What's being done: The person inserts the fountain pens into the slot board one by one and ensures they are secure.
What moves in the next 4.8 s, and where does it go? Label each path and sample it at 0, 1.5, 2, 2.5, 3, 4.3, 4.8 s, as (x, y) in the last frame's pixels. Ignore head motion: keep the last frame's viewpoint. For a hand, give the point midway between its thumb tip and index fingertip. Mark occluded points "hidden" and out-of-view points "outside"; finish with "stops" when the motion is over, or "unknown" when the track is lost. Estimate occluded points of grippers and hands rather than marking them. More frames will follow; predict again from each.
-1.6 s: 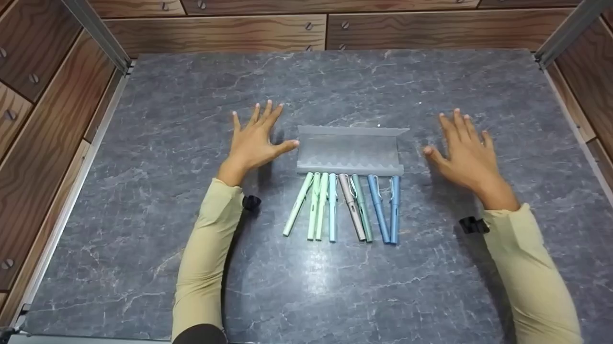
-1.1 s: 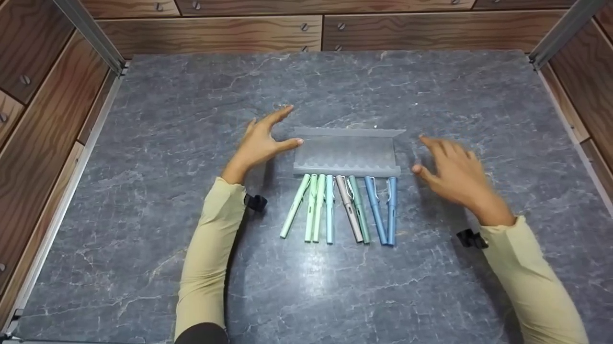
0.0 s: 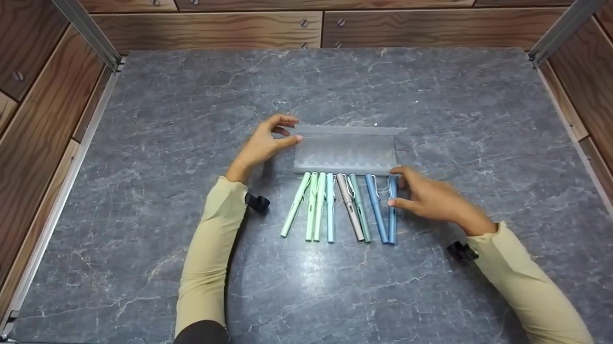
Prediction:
blue fountain pen: (393, 209) (398, 210) (401, 209) (403, 212) (402, 213) (415, 177) (413, 155)
right hand: (395, 191) (391, 190) (392, 193) (392, 195) (388, 195) (410, 156) (415, 135)

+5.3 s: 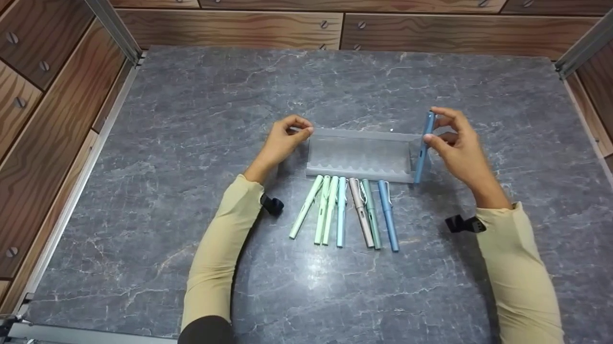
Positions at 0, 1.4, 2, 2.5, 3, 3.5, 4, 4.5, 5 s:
right hand: (433, 129) (424, 128) (422, 130) (428, 129) (435, 138) (423, 160) (402, 190) (394, 197) (390, 199)

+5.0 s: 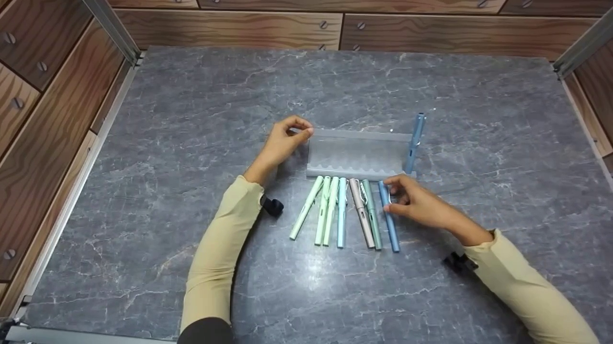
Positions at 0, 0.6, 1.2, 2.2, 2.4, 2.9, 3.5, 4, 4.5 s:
blue fountain pen: (389, 216) (389, 216) (386, 218) (393, 206) (398, 198) (403, 178) (409, 159) (410, 146) (408, 143)
right hand: (390, 200) (390, 198) (385, 198) (394, 185) (399, 177) (408, 157) (416, 141) (420, 129) (418, 127)

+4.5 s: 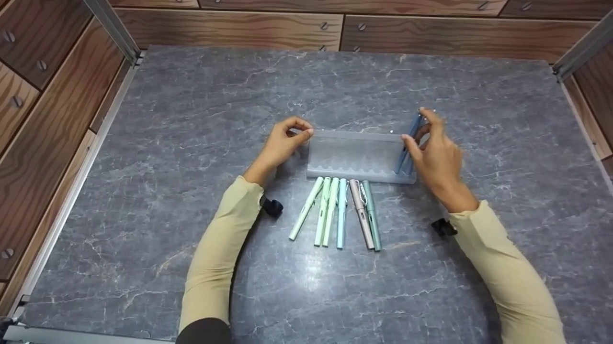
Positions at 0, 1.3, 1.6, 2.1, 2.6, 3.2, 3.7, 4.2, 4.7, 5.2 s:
right hand: (418, 129) (408, 135) (409, 134) (409, 135) (396, 149) (383, 175) (373, 198) (368, 205) (369, 199) (370, 197)

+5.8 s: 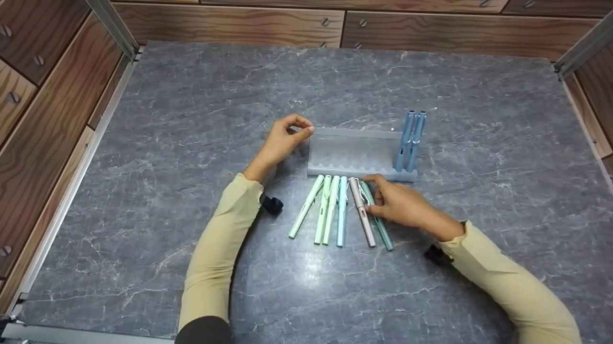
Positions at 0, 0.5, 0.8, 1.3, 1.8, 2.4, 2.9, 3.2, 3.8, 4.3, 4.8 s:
dark green fountain pen: (376, 215) (379, 215) (381, 213) (385, 200) (389, 182) (400, 154) (399, 140) (398, 140) stops
right hand: (371, 197) (374, 198) (376, 196) (384, 184) (396, 164) (413, 140) (412, 130) (411, 130) (407, 135) stops

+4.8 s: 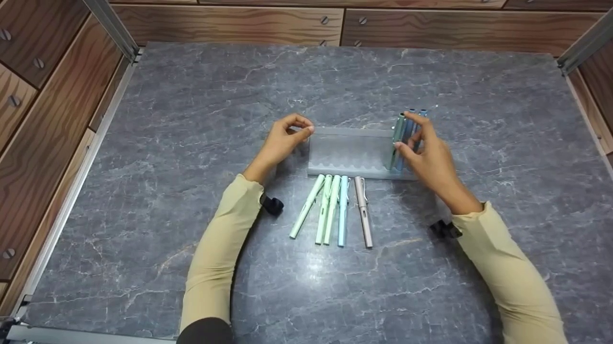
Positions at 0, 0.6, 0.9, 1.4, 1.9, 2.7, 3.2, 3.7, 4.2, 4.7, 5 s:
right hand: (407, 135) (403, 131) (404, 130) (407, 132) (401, 149) (381, 179) (371, 194) (367, 196) stops

